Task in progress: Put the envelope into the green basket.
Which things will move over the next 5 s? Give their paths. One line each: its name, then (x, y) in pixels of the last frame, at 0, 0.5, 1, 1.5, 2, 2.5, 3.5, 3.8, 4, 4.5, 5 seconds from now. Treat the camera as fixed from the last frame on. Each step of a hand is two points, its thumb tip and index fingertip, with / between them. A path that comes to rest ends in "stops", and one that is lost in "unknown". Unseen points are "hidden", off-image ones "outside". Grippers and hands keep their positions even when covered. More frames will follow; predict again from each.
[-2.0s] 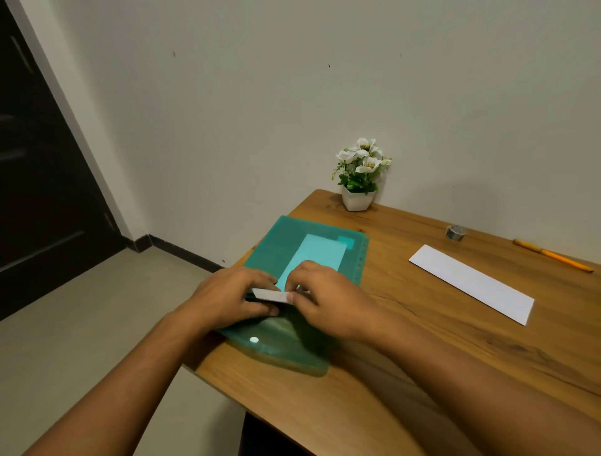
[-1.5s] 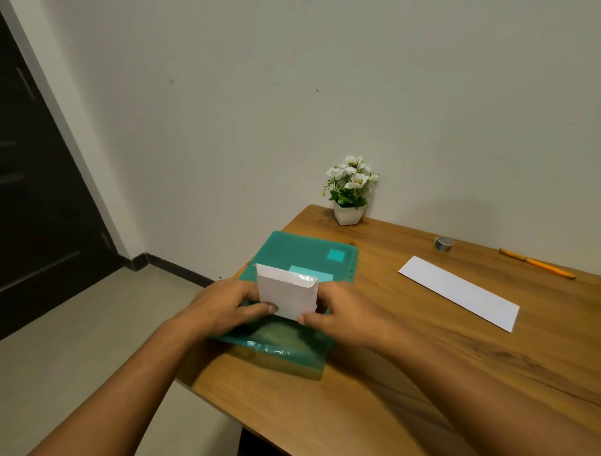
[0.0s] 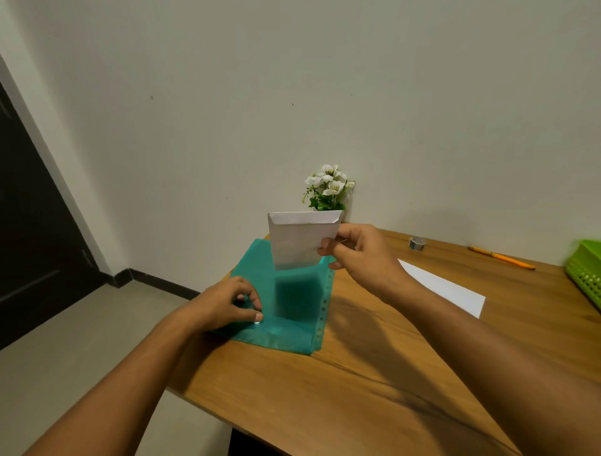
white envelope: (300, 240) (332, 235) (404, 241) (406, 257) (402, 249) (399, 245) (392, 245) stops
folded white paper: (443, 288) (443, 288) (443, 288) (443, 288) (443, 288) (446, 281) (459, 289) (484, 304) (483, 303) (485, 305) (494, 298)
teal plastic folder: (279, 297) (277, 283) stops
left hand: (262, 315)/(258, 308) (299, 277)/(298, 245) (388, 255)/(391, 241) (389, 264)/(392, 249) (422, 285)/(421, 261) (421, 269)/(414, 276) (417, 267)/(410, 273) (420, 274)/(417, 270) (424, 274)/(416, 275) (421, 272)/(423, 263) (419, 278)/(429, 270)
right hand: (326, 239)/(315, 234) (355, 236)/(346, 225) (459, 254)/(450, 249) (449, 273)/(445, 275) (433, 273)/(430, 277) (439, 291)/(445, 278) (446, 302)/(463, 273) (477, 327)/(490, 289) (472, 325)/(483, 286) (484, 298)/(484, 296) (500, 288)/(486, 276)

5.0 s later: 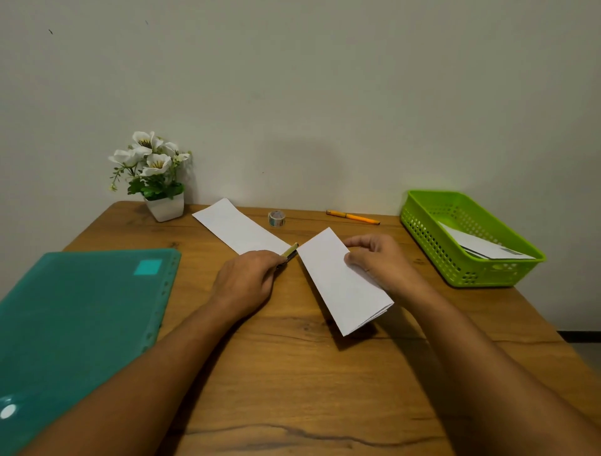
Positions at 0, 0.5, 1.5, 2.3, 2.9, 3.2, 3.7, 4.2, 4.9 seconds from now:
white envelope: (239, 231) (240, 231) (244, 236) (241, 234) (245, 234) (249, 234) (252, 236) (245, 238) (313, 202)
folded white paper: (343, 279) (322, 288) (310, 291) (304, 283) (299, 274) (300, 272) (303, 261) hidden hidden
left hand: (277, 264)/(287, 252) (277, 265)/(287, 253) (279, 271)/(287, 260) (280, 271)/(288, 256) (288, 273)/(291, 259) (289, 277)/(294, 262) (290, 280)/(297, 262) (291, 278)/(297, 245) (302, 193)/(304, 162)
right hand: (350, 260)/(337, 250) (328, 268)/(319, 264) (304, 269)/(301, 262) (311, 285)/(314, 264) (303, 274)/(312, 249) (302, 275)/(310, 249) (301, 270)/(305, 249) (304, 261)/(299, 261) (326, 174)/(325, 184)

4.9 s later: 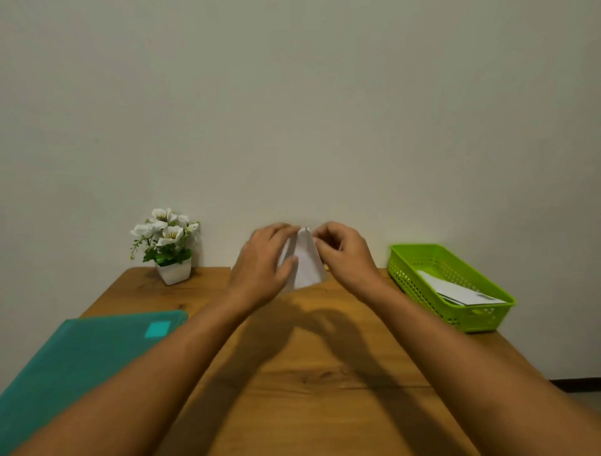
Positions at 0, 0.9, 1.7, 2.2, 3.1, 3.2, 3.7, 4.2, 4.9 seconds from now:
white envelope: (304, 261) (298, 268) (300, 279) (330, 309) (327, 339) stops
left hand: (295, 254)/(296, 228) (284, 211)/(285, 202) (276, 218)/(278, 219) (270, 260)/(265, 270) (252, 329)/(260, 317) (252, 330)/(260, 318) (244, 348)/(252, 332) stops
right hand: (314, 238)/(314, 246) (320, 221)/(321, 217) (313, 218)/(314, 220) (309, 257)/(309, 259) (285, 322)/(261, 308) (284, 322)/(261, 307) (266, 330)/(256, 319) (275, 322)/(256, 307) (274, 320)/(257, 309)

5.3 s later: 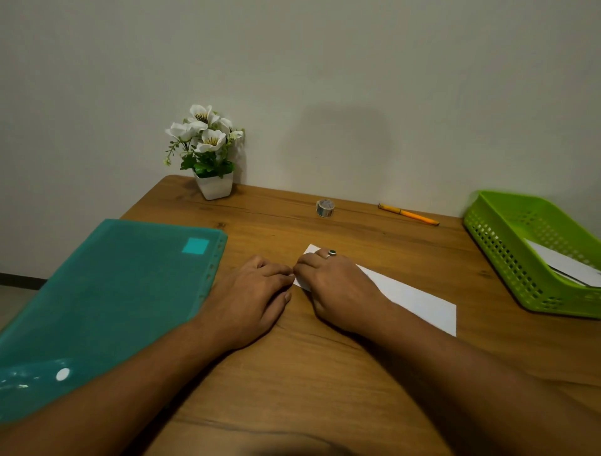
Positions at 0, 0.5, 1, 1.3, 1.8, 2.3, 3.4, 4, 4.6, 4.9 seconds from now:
white envelope: (377, 290) (370, 297) (378, 296) (382, 295) (378, 293) (375, 292) (325, 257) (322, 262) stops
small roll of stamps: (325, 208) (325, 208) (325, 208) (325, 208) (325, 208) (325, 208) (325, 208) (333, 208) (341, 230) (344, 252)
left hand: (291, 290)/(296, 273) (292, 290)/(297, 274) (293, 287)/(297, 276) (318, 278)/(316, 260) (300, 291)/(301, 281) (299, 293)/(301, 280) (319, 260)/(321, 235) (341, 222)/(334, 201) (348, 233)/(339, 236) (347, 255)/(338, 253)
right hand: (304, 287)/(291, 271) (316, 261)/(303, 249) (324, 261)/(314, 248) (323, 263)/(316, 251) (314, 275)/(304, 263) (317, 259)/(307, 244) (335, 270)/(345, 242) (359, 257)/(371, 233) (360, 256)/(375, 231) (357, 263)/(362, 253)

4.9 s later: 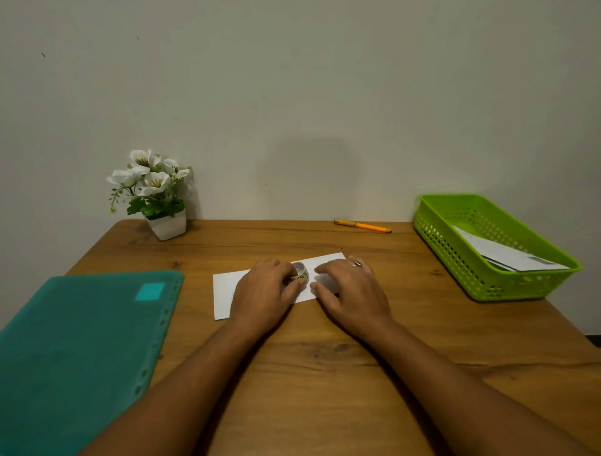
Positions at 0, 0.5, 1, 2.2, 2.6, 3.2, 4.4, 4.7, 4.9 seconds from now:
small roll of stamps: (299, 273) (300, 270) (300, 272) (294, 262) (283, 228) stops
postage stamp: hidden hidden hidden (325, 263) (325, 263) (327, 261) (317, 273) (321, 271) (321, 269)
left hand: (302, 275)/(295, 274) (302, 276)/(299, 271) (306, 278)/(300, 274) (293, 267)/(289, 261) (284, 227)/(283, 223) (315, 256)/(316, 260) (308, 268)/(314, 277) (314, 269)/(313, 276) (314, 269)/(313, 273)
right hand: (313, 282)/(318, 271) (309, 274)/(308, 269) (311, 277)/(309, 273) (330, 270)/(327, 272) (328, 267)/(326, 272) (330, 267)/(329, 270) (323, 268)/(325, 267) (330, 264)/(325, 267) (330, 262)/(326, 264)

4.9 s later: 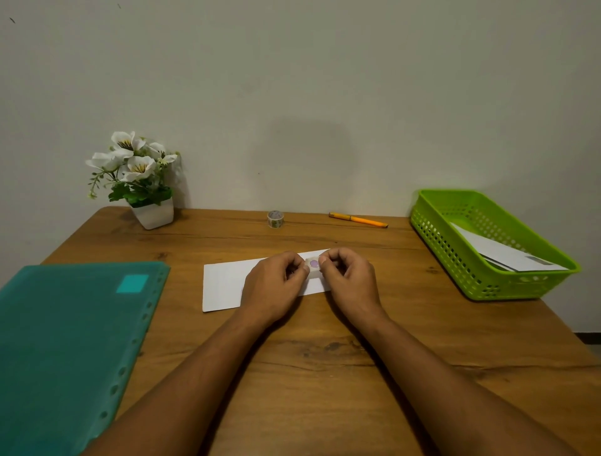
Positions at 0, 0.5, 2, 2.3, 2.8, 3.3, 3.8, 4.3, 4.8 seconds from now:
postage stamp: (314, 263) (335, 254) (325, 255) (324, 254) (326, 255) (326, 254) (326, 254) (325, 254) hidden
left hand: (306, 263)/(306, 268) (313, 259)/(311, 248) (314, 263)/(319, 249) (314, 263)/(319, 250) (314, 263)/(316, 249) (313, 262)/(310, 240) stops
right hand: (323, 257)/(320, 258) (348, 249)/(344, 252) (330, 246)/(331, 254) (329, 248)/(330, 252) (335, 246)/(331, 247) (331, 265)/(320, 258) (323, 262)/(318, 249) (329, 266)/(326, 253) (329, 267)/(326, 260)

